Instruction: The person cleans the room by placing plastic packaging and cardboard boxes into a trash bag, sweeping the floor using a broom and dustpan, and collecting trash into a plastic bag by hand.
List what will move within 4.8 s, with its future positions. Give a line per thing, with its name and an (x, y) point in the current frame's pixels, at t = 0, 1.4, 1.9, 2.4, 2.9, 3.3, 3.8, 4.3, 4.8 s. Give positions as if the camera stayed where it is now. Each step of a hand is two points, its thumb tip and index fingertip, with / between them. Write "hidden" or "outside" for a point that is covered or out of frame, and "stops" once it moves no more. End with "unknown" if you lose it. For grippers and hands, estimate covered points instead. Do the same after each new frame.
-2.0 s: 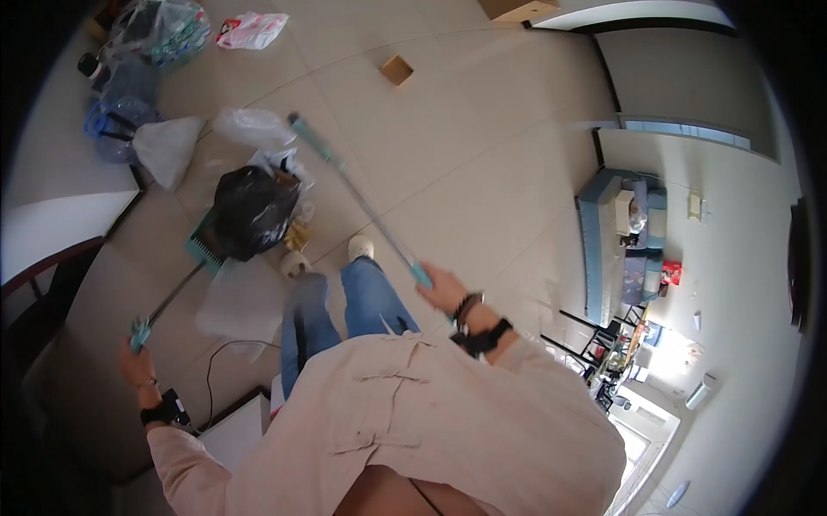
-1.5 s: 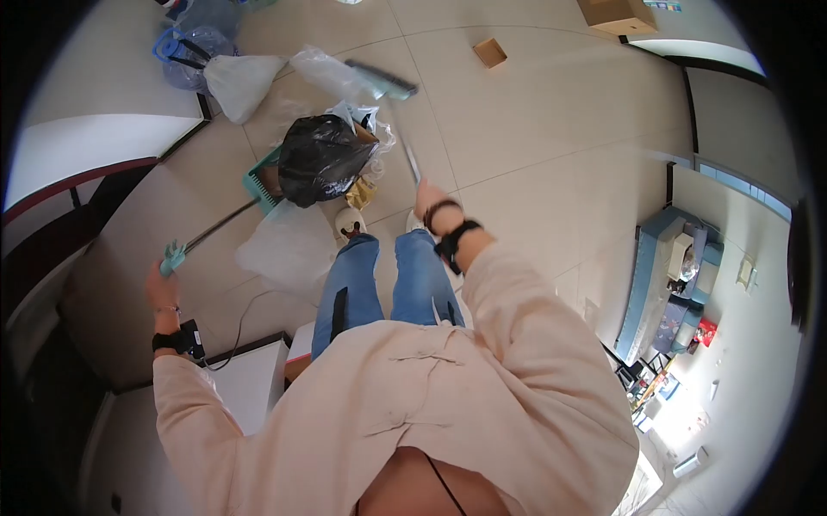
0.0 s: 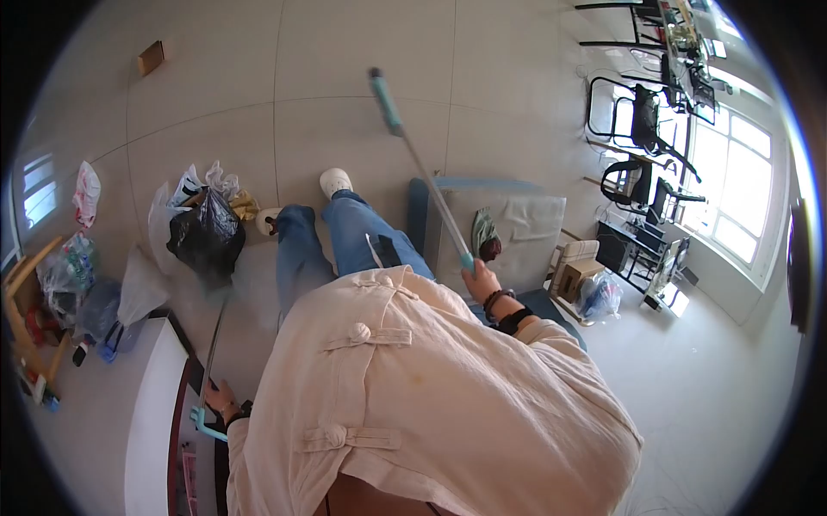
teal broom with metal handle: (420, 168) (397, 156) (289, 184) (290, 219) stops
black trash bag: (207, 236) (207, 236) (207, 236) (201, 241) (171, 186) (185, 135) (195, 152) (162, 192) (162, 192)
translucent white plastic bag: (160, 226) (160, 226) (160, 226) (160, 226) (160, 226) (160, 226) (163, 247) (174, 249) (185, 233)
left hand: (221, 381)/(206, 383) (251, 329)/(251, 325) (188, 257)/(192, 254) (179, 215)/(186, 213) (162, 192)/(166, 186) (169, 211)/(162, 211) (171, 249)/(173, 253) (186, 263)/(187, 263) (223, 266)/(218, 264)
right hand: (464, 270)/(473, 262) (415, 211)/(419, 207) (264, 233)/(268, 223) (237, 198)/(244, 198) (174, 169)/(182, 174) (200, 129)/(203, 128) (208, 131)/(210, 132) (189, 199)/(188, 191) (187, 165)/(190, 163)

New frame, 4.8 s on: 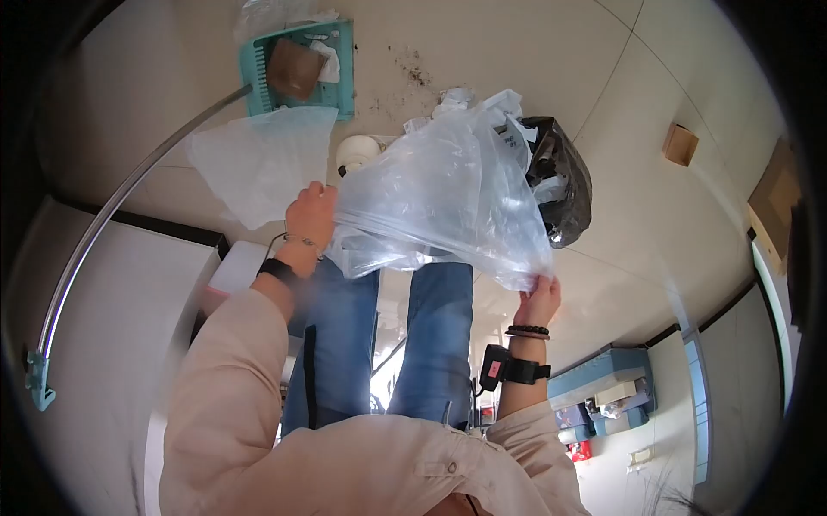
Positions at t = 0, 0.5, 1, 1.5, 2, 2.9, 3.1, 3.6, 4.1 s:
translucent white plastic bag: (442, 193) (423, 191) (426, 182) (430, 180) (388, 171) (418, 126) (426, 126) (404, 116) (433, 147)
sheet of bubble wrap: (262, 161) (262, 161) (262, 161) (262, 161) (281, 159) (295, 170) (305, 171) (280, 185) (315, 188)
left hand: (329, 206)/(334, 189) (321, 216)/(312, 184) (324, 243)/(322, 203) (262, 171)/(228, 165) (286, 156)/(254, 153) (307, 175)/(309, 174) (303, 167)/(284, 142) (272, 203)/(262, 189) (372, 220)/(405, 180)
right hand: (543, 275)/(542, 266) (565, 268)/(557, 257) (493, 251)/(538, 221) (472, 222)/(492, 211) (413, 215)/(407, 205) (440, 146)/(454, 146) (452, 149)/(456, 156) (427, 164)/(428, 155) (402, 259)/(383, 224)

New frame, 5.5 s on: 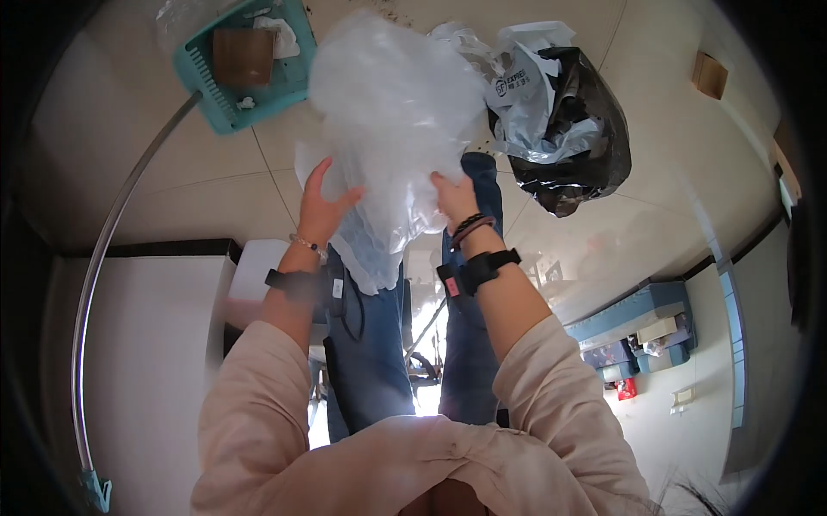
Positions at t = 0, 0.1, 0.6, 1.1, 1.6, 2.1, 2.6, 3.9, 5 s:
teal broom with metal handle: (424, 332) (424, 332) (424, 332) (424, 332) (424, 332) (424, 332) (424, 332) (424, 332) (479, 387)
translucent white plastic bag: (394, 90) (409, 78) (408, 93) (403, 98) (375, 129) (628, 66) (685, 78) stops
sheet of bubble wrap: (381, 206) (382, 193) (404, 226) (431, 187) (369, 99) hidden hidden hidden hidden
left hand: (357, 189)/(322, 156) (363, 203)/(324, 173) (395, 168)/(380, 150) (381, 101)/(393, 95) (393, 107)/(394, 96) (290, 240)/(283, 210) (359, 349)/(338, 305) (343, 385)/(317, 359) (274, 466)/(256, 465)
right hand: (431, 173)/(434, 167) (437, 169)/(438, 167) (422, 198)/(425, 170) (416, 260)/(407, 240) (489, 247)/(475, 213) (788, 254)/(784, 215) (719, 189)/(700, 171) (361, 396)/(363, 394) (406, 432)/(421, 426)

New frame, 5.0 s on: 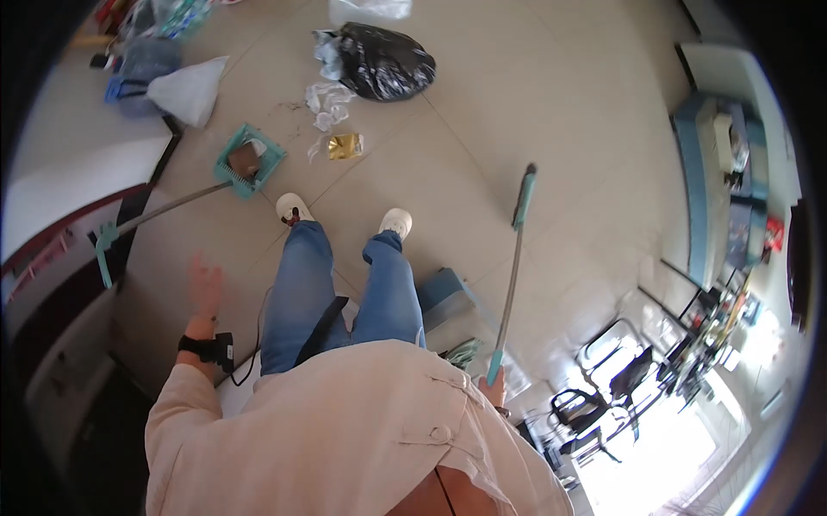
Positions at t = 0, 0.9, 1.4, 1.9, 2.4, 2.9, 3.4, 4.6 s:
teal broom with metal handle: (517, 252) (311, 167) (297, 102) (278, 136) (244, 187) (226, 130) (273, 170) (235, 217)
teal long-handled dustpan: (249, 160) (249, 160) (114, 205) (124, 209) (122, 216) (131, 249) (135, 254) (157, 231)
crumpled clear plastic wrap: (213, 144) (213, 144) (213, 144) (213, 144) (213, 144) (213, 144) (260, 187) (220, 196)
left hand: (217, 271)/(203, 255) (88, 267)/(78, 270) (108, 264)/(108, 274) (122, 281)/(122, 294) (124, 279)/(125, 290) (142, 336)/(144, 343) (145, 335)/(148, 343) (118, 289)/(118, 289)
right hand: (484, 380)/(506, 365) (270, 257)/(284, 262) (239, 168)/(251, 171) (235, 216)/(251, 206) (191, 243)/(207, 239) (172, 181)/(183, 162) (246, 217)/(245, 195) (234, 311)/(240, 293)

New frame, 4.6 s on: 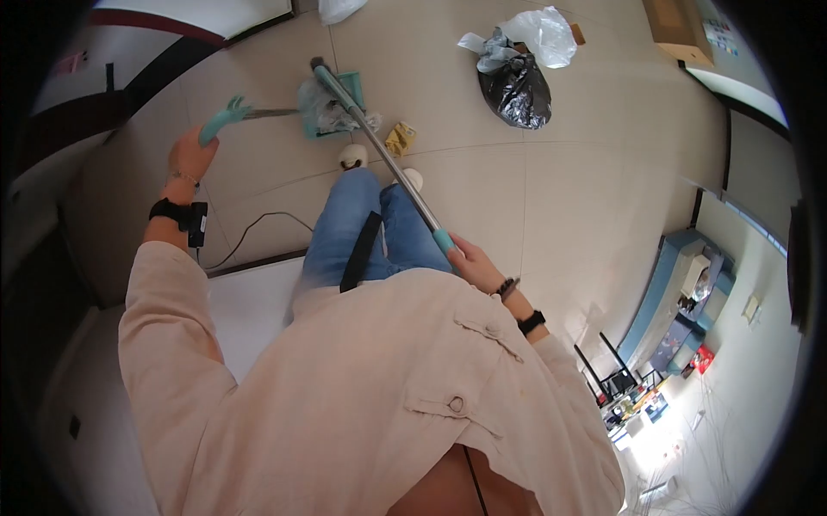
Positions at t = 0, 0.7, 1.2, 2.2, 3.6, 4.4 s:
teal broom with metal handle: (375, 142) (395, 189) (314, 163) (310, 146) (389, 155) (395, 144)
teal long-handled dustpan: (331, 107) (269, 108) (254, 108) (249, 118) (318, 180) (335, 209)
gold foil wrapper: (401, 138) (401, 138) hidden hidden (333, 144) (358, 171)
crumpled clear plastic wrap: (323, 103) (323, 108) (310, 103) (303, 113) (315, 177) (337, 194)
left hand: (216, 136)/(209, 135) (190, 128)/(188, 120) (189, 135)/(187, 130) (188, 169)/(182, 173) (376, 322)/(378, 326) (364, 318)/(360, 317)
right hand: (450, 250)/(443, 233) (411, 264)/(405, 259) (350, 244)/(348, 226) (342, 220)/(343, 217) (573, 184)/(553, 164) (470, 154)/(465, 149)

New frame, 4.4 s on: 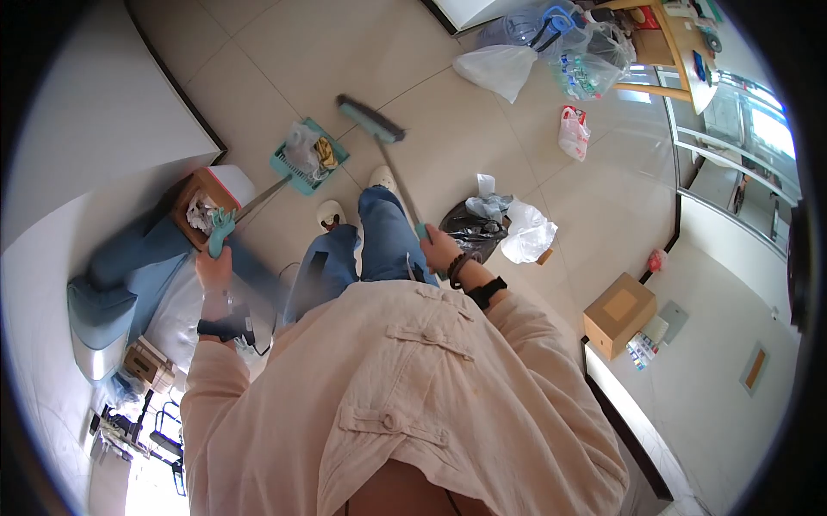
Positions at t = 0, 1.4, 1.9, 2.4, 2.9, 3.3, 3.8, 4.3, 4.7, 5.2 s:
teal broom with metal handle: (395, 177) (317, 216) (286, 220) (274, 208) (244, 218) (223, 269) (206, 315) (200, 330) (217, 316) (240, 321)
teal long-handled dustpan: (309, 156) (301, 171) (301, 163) (299, 163) (294, 170) (281, 212) (272, 240) (254, 266) (266, 242) (292, 244)
gold foil wrapper: (324, 154) (295, 194) hidden hidden hidden hidden hidden hidden hidden hidden
crumpled clear plastic wrap: (301, 147) (262, 207) hidden hidden hidden hidden hidden hidden hidden hidden
left hand: (224, 247)/(220, 243) (268, 256)/(254, 256) (287, 266)/(273, 269) (286, 264)/(275, 263) (222, 275)/(215, 265) (215, 320)/(207, 312) (196, 359)/(188, 352) (193, 369)/(184, 363) (208, 363)/(201, 362) (231, 373)/(211, 384)
right hand: (425, 240)/(423, 234) (334, 281)/(337, 278) (284, 287)/(289, 280) (272, 291)/(278, 276) (230, 267)/(234, 269) (300, 266)/(295, 266) (296, 270)/(291, 269) (310, 275)/(304, 273) (303, 486)/(284, 478) outside

